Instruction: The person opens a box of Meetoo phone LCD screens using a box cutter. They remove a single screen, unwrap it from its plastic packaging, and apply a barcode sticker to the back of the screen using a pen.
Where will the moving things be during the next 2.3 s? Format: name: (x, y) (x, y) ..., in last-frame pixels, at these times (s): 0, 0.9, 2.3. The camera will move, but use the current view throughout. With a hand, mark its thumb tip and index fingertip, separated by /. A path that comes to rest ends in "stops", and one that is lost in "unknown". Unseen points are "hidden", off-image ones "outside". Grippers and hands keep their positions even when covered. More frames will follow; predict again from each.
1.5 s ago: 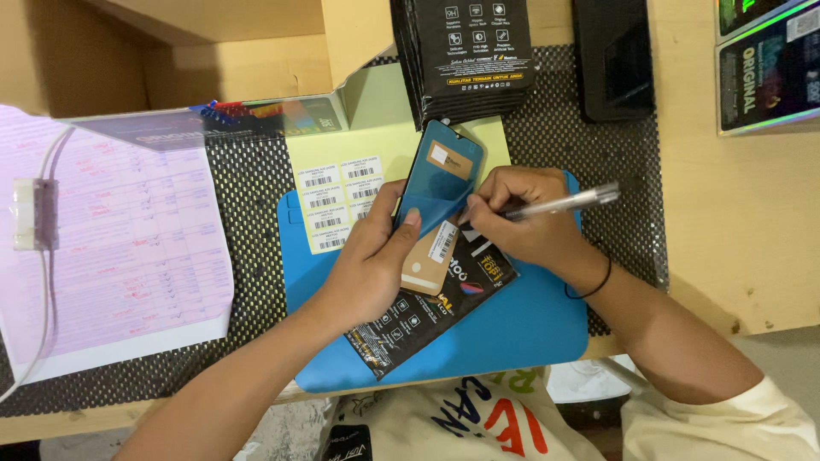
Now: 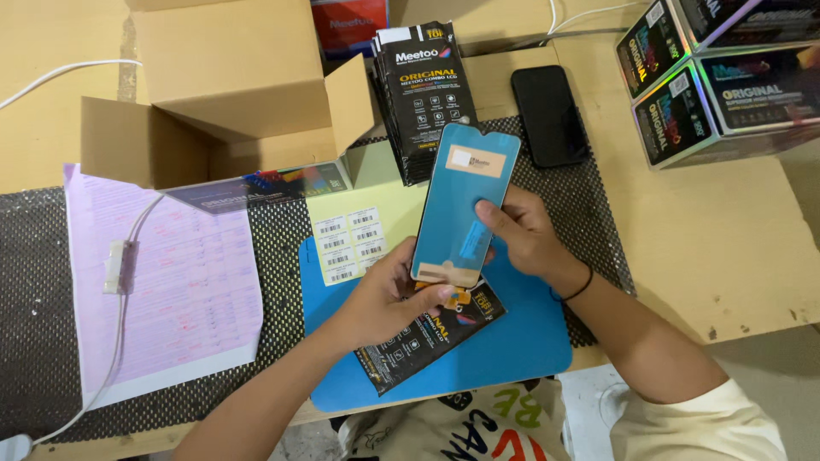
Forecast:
phone LCD screen with blue film: (464, 205) (483, 186) (488, 173)
right hand: (483, 211)/(477, 239) (498, 197)/(494, 225) (501, 189)/(499, 212)

